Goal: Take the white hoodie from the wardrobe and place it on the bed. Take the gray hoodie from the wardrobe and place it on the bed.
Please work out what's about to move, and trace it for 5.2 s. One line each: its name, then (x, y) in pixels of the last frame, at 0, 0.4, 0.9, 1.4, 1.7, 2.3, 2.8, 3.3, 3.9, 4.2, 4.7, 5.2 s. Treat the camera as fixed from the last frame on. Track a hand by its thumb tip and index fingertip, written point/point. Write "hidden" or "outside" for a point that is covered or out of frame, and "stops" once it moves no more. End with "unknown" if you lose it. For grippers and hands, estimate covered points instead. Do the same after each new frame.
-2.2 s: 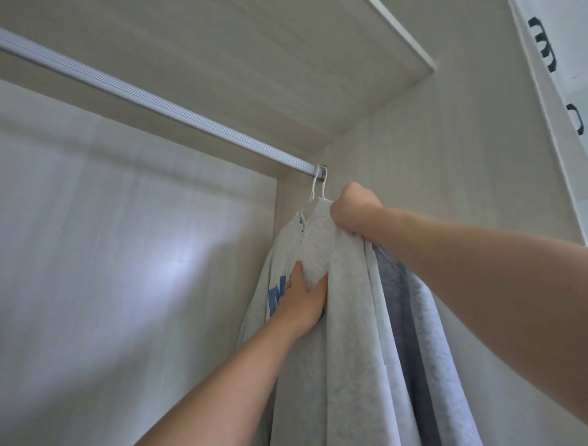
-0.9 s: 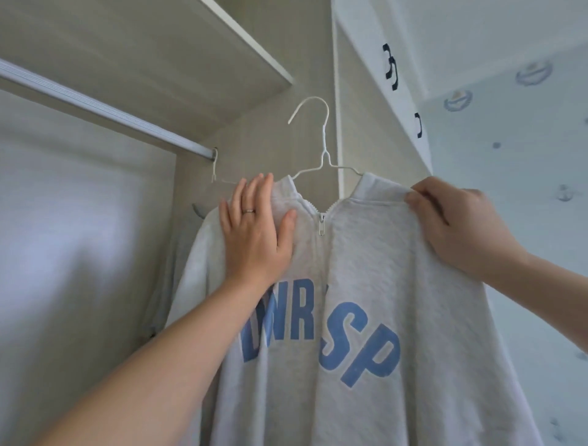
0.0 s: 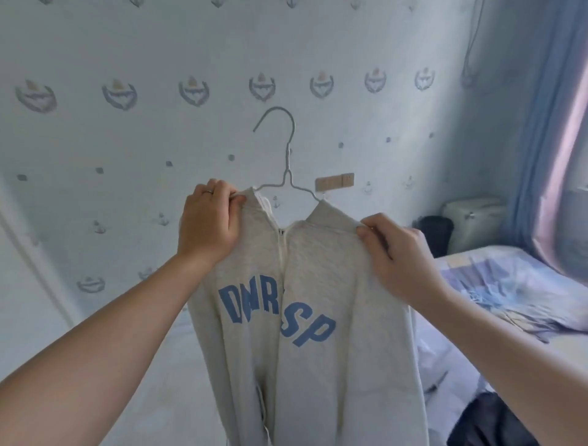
white zip hoodie with blue letters on hanger: (308, 340) (347, 312) (386, 279) (430, 288) (433, 301) (426, 338) (432, 330) (432, 330) (432, 330) (432, 330) hidden hidden
left hand: (237, 196)/(231, 203) (326, 218)/(321, 223) (388, 213)/(384, 215) (443, 229)/(437, 234) (446, 249)/(443, 250) (443, 284)/(442, 283) (448, 289)/(448, 282) (456, 289)/(464, 285) (478, 346)/(506, 349) (455, 422)/(500, 437) outside unknown
right hand: (363, 228)/(359, 234) (397, 260)/(394, 265) (439, 254)/(440, 260) (496, 270)/(495, 275) (497, 281)/(497, 288) (477, 314)/(484, 316) (465, 300)/(478, 301) (465, 292)/(487, 297) (476, 357)/(509, 382) outside outside outside

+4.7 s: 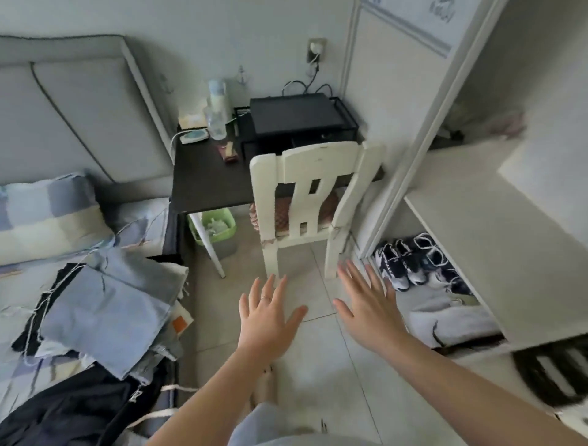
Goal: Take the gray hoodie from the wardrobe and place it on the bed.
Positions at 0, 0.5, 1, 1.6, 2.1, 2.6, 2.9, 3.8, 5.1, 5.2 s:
left hand: (303, 301)/(284, 270) (386, 212)/(387, 188) (583, 90)/outside unknown
right hand: (335, 295)/(340, 262) (414, 226)/(431, 214) outside unknown

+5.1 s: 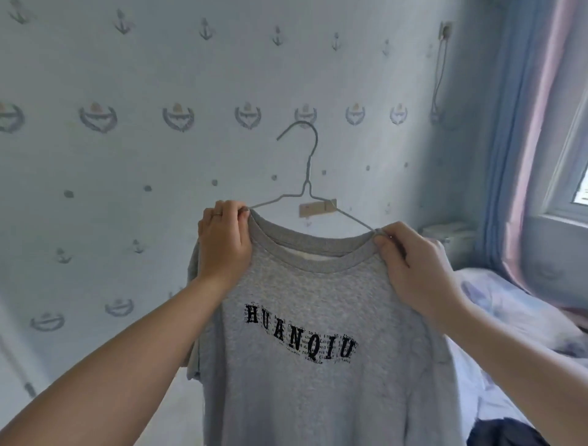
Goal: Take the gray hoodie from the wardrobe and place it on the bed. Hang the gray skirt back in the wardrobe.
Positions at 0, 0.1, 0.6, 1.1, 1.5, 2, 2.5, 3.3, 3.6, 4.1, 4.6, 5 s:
gray HUANQIU sweatshirt on hanger: (317, 368) (326, 369) (341, 356) (387, 347) (409, 342) (404, 363) (403, 390) (409, 382) stops
left hand: (241, 214)/(242, 214) (265, 233)/(266, 234) (310, 261)/(309, 265) (371, 256)/(370, 260) (409, 255)/(407, 259) (415, 284)/(414, 286) (418, 309)/(417, 308) (442, 314)/(447, 310) (467, 345)/(478, 339) outside outside outside
right hand: (379, 238)/(375, 244) (380, 260)/(377, 265) (382, 299)/(381, 306) (434, 294)/(434, 299) (471, 288)/(472, 294) (471, 314)/(472, 318) (452, 328)/(462, 331) (457, 323)/(473, 325) (484, 359)/(507, 360) outside outside outside

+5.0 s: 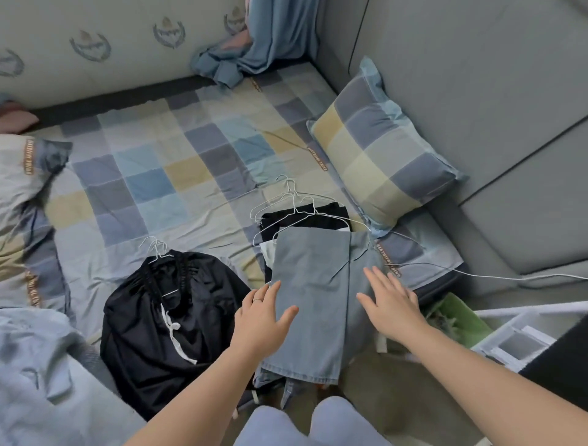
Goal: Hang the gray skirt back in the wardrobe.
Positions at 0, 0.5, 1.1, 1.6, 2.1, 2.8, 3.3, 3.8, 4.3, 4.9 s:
gray-blue denim skirt on hanger: (317, 299) (317, 299) (323, 292) (325, 285) (322, 294) (353, 380) outside outside hidden hidden
left hand: (295, 302)/(277, 277) (307, 254)/(290, 244) (293, 229)/(275, 226) (293, 212)/(278, 210) (286, 215)/(277, 220) (325, 284)/(309, 280) outside outside unknown
right hand: (359, 290)/(366, 265) (362, 240)/(366, 230) (355, 225)/(360, 226) (377, 210)/(373, 215) (411, 231)/(409, 227) outside/(555, 442) outside unknown

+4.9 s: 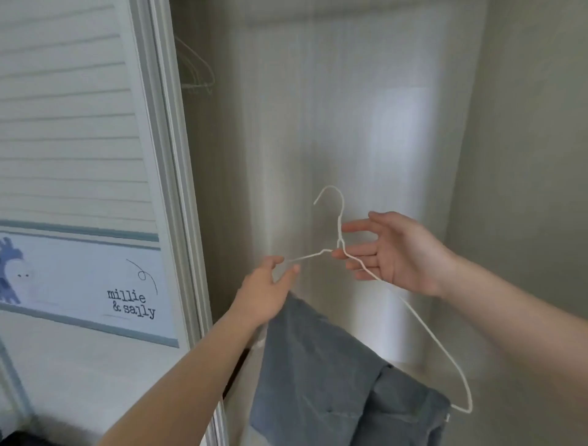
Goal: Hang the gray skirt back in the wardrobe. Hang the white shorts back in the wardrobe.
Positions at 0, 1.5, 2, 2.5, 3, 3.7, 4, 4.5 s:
gray-blue denim skirt on hanger: (340, 386) (283, 106) (275, 113) (255, 111) (247, 118) (259, 126) (259, 126) hidden
left hand: (298, 263)/(285, 257) outside/(250, 1) (249, 7)/(248, 25) (231, 12)/(229, 16) (214, 22)/(212, 20) outside unknown
right hand: (367, 218)/(341, 232) outside outside (251, 2)/outside (230, 7)/outside outside outside unknown

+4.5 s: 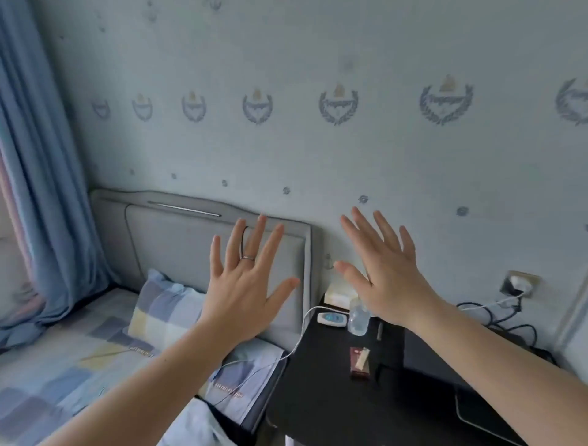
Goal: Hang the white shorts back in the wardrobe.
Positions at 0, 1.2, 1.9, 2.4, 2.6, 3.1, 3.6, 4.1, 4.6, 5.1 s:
white shorts on hanger: (195, 428) (195, 428) (195, 428) outside (142, 435) (123, 412) (95, 415) outside outside hidden
left hand: (296, 274)/(277, 222) (92, 436)/(60, 439) outside outside (80, 444)/outside (65, 406)/(55, 418) (49, 387)/(41, 387) (70, 392)/(78, 386) outside outside
right hand: (342, 258)/(344, 213) (147, 388)/(151, 368) (157, 407)/(163, 394) (160, 393)/(166, 392) (165, 381)/(167, 385) (175, 345)/(172, 351) (190, 353)/(182, 353) (225, 404)/(224, 399) outside unknown

